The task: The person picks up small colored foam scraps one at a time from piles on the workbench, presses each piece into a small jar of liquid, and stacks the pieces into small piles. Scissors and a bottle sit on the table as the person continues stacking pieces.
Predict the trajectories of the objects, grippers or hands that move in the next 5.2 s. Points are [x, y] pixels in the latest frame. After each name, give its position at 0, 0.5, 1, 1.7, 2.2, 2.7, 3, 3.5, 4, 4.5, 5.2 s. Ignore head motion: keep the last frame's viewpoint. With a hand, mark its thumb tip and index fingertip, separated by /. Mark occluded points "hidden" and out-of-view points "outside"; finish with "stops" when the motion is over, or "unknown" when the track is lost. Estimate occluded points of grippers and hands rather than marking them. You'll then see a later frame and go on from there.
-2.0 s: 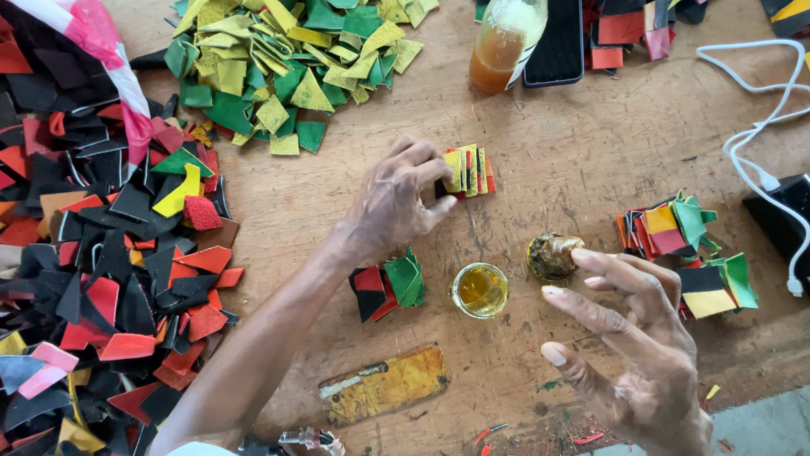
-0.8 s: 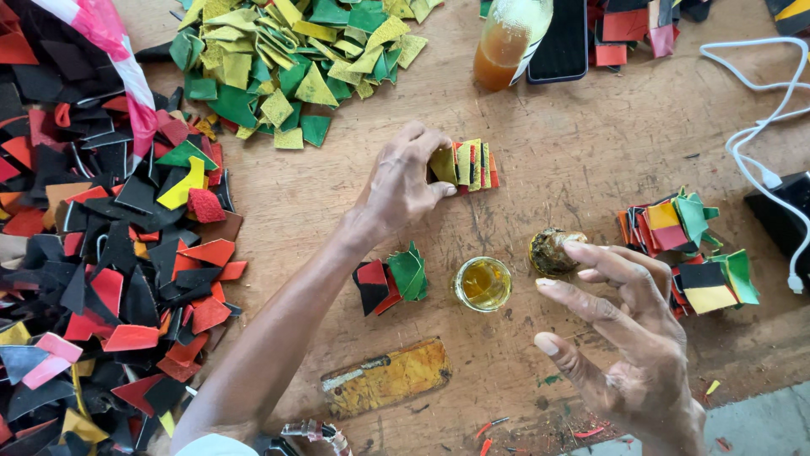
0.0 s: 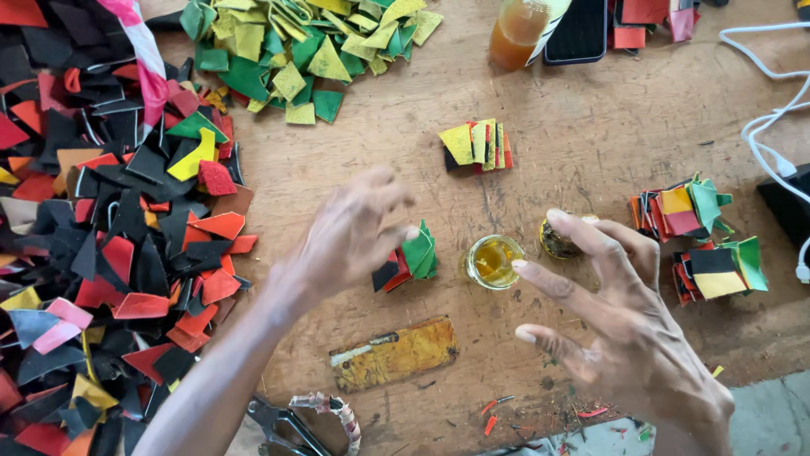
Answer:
red and black pointed foam piece: [385, 271] [379, 263] [376, 271] [379, 269] [376, 265] [377, 270] [385, 278] [432, 306] [423, 283] [420, 242] [461, 142]
left hand: [412, 236]/[406, 204] [383, 280]/[371, 247] [369, 269]/[374, 245] [384, 273]/[379, 251] [388, 279]/[370, 252] [373, 270]/[365, 265] [383, 287]/[381, 256] [416, 312]/[420, 277] [409, 289]/[410, 254] [410, 245]/[405, 221] [450, 161]/[458, 155]
right hand: [523, 339]/[516, 276] [481, 314]/[481, 265] [514, 338]/[521, 287] [522, 343]/[531, 285] [513, 340]/[520, 283] [512, 342]/[522, 282] [495, 392]/[508, 299] [450, 394]/[456, 312] [440, 382]/[437, 325] [454, 379]/[453, 315] [538, 311]/[551, 257]

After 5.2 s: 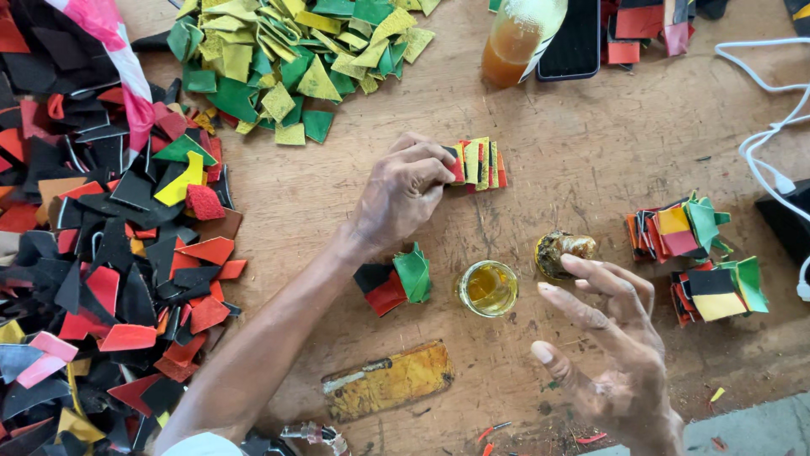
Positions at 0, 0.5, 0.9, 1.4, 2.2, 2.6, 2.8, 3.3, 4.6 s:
left hand: [442, 185]/[450, 179] [420, 283]/[416, 239] [416, 300]/[412, 254] [411, 294]/[404, 264] [408, 290]/[405, 266] [408, 289]/[407, 267] [409, 291]/[407, 267] [410, 280]/[406, 262] [412, 314]/[418, 275]
right hand: [533, 345]/[545, 289] [535, 369]/[539, 302] [497, 361]/[489, 293] [492, 354]/[488, 288] stops

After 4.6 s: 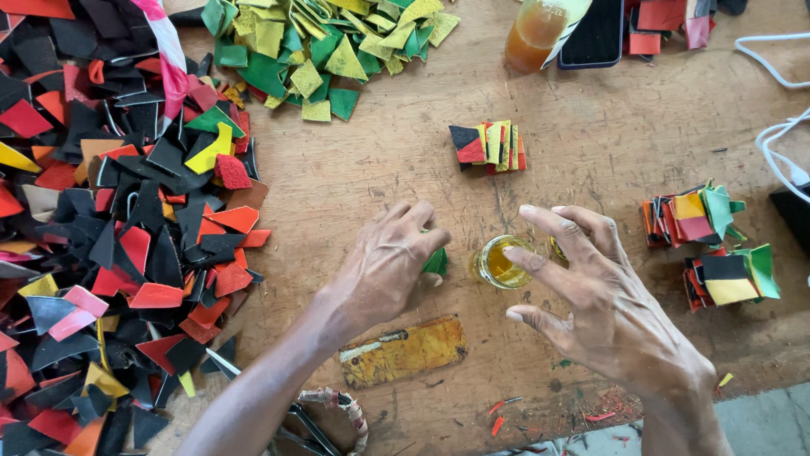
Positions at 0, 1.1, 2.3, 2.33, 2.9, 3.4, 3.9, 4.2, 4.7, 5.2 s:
green and yellow foam piece: hidden hidden hidden hidden [423, 262] [382, 276] [408, 268] [430, 295] [436, 305] [435, 297]
left hand: [432, 284]/[439, 246] [426, 290]/[442, 235] [423, 290]/[440, 218] [424, 290]/[440, 218] [424, 295]/[448, 229] [406, 311]/[405, 275] [401, 275]/[392, 258] [417, 305]/[420, 276] [424, 311]/[426, 281] [428, 305]/[426, 276]
right hand: [515, 320]/[510, 256] [512, 320]/[509, 255] [511, 320]/[506, 256] [511, 320]/[506, 256] [499, 315]/[491, 258] [496, 309]/[500, 264] [548, 331]/[594, 279] [456, 402]/[464, 306] [441, 383]/[451, 294] [442, 357]/[446, 280]

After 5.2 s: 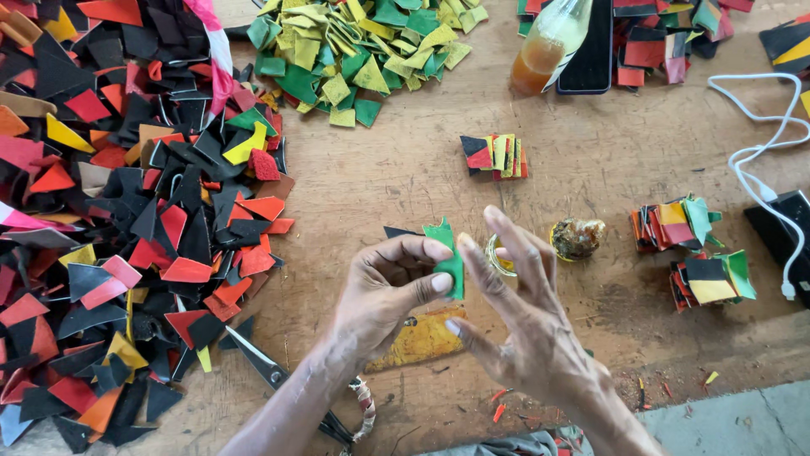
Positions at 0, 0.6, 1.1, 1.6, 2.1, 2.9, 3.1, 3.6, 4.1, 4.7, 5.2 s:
green and yellow foam piece: [449, 271] [472, 161] [477, 148] stops
black foam piece with red end: hidden [409, 239] [409, 239] [409, 239] [404, 243] [447, 276] [447, 273] [452, 270] [448, 201] [469, 149] [466, 152]
left hand: [443, 278]/[441, 254] [465, 169]/[471, 163] [465, 163]/[475, 154] [412, 250]/[409, 213] [399, 260]/[397, 236] [433, 279]/[435, 251] [435, 278]/[437, 249] [441, 274]/[444, 247] [444, 213]/[437, 181] [455, 165]/[471, 154] [441, 240]/[442, 219]
right hand: [454, 326]/[463, 247] [531, 310]/[536, 263] [561, 304]/[572, 259] [529, 313]/[528, 253] [510, 296]/[512, 257] [465, 352]/[469, 265] [467, 345]/[471, 275] [455, 339]/[469, 250] [469, 351]/[470, 283] [557, 288]/[572, 234] [525, 301]/[521, 243]

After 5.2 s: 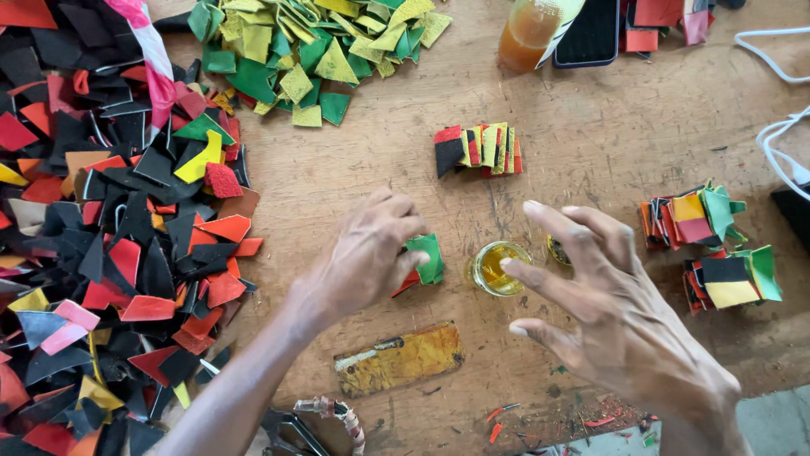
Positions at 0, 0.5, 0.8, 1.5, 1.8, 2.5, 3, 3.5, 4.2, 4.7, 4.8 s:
green and yellow triangular foam piece: [423, 257] [422, 265] [410, 271] [435, 309] [427, 295] [430, 279] [426, 267] [440, 153] [444, 143] stops
left hand: [423, 259]/[424, 235] [411, 269]/[424, 247] [396, 278]/[411, 266] [421, 318]/[423, 286] [416, 309]/[418, 276] [417, 294]/[416, 262] [414, 278]/[411, 247] [433, 168]/[441, 161] [404, 193]/[416, 187] [389, 287]/[379, 253] [388, 286]/[380, 261]
right hand: [517, 335]/[511, 268] [505, 318]/[498, 271] [520, 337]/[524, 297] [444, 396]/[446, 294] [447, 395]/[443, 331] [438, 388]/[439, 313] [440, 379]/[439, 306] [522, 354]/[527, 295] [530, 346]/[525, 281] [481, 321]/[483, 272] [506, 325]/[496, 273]

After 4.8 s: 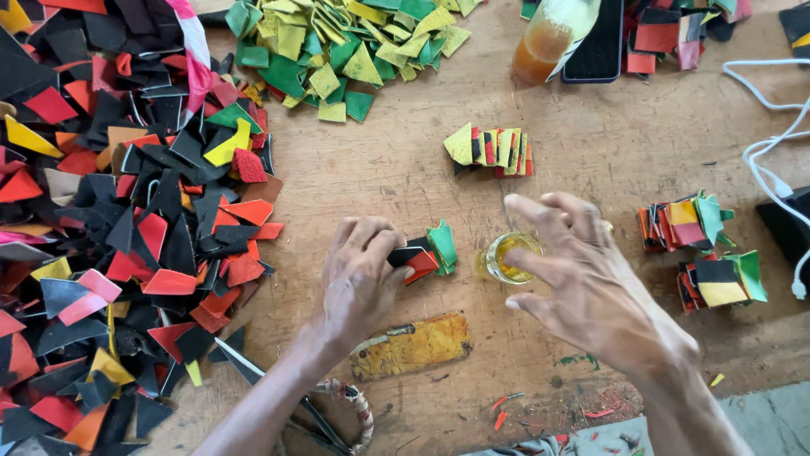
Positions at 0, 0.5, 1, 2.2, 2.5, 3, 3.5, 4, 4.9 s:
black and red angular foam piece: [413, 260] [414, 267] [443, 292] [423, 228] [438, 160] [454, 148] [449, 153] stops
green foam piece with yellow edge: hidden hidden hidden hidden hidden [443, 249] [443, 249] [444, 248] [449, 287]
left hand: [406, 272]/[401, 246] [401, 271]/[392, 256] [434, 305]/[434, 278] [420, 234]/[401, 208] [439, 174]/[439, 169] [450, 170]/[454, 161] [440, 252]/[449, 233] [435, 250]/[448, 238] [436, 296]/[437, 268]
right hand: [518, 311]/[509, 262] [576, 420]/[621, 328] [462, 398]/[465, 287] [472, 387]/[465, 315] [538, 352]/[541, 298] [575, 322]/[585, 271] [546, 331]/[543, 270] [498, 306]/[505, 262] [471, 392]/[485, 286]

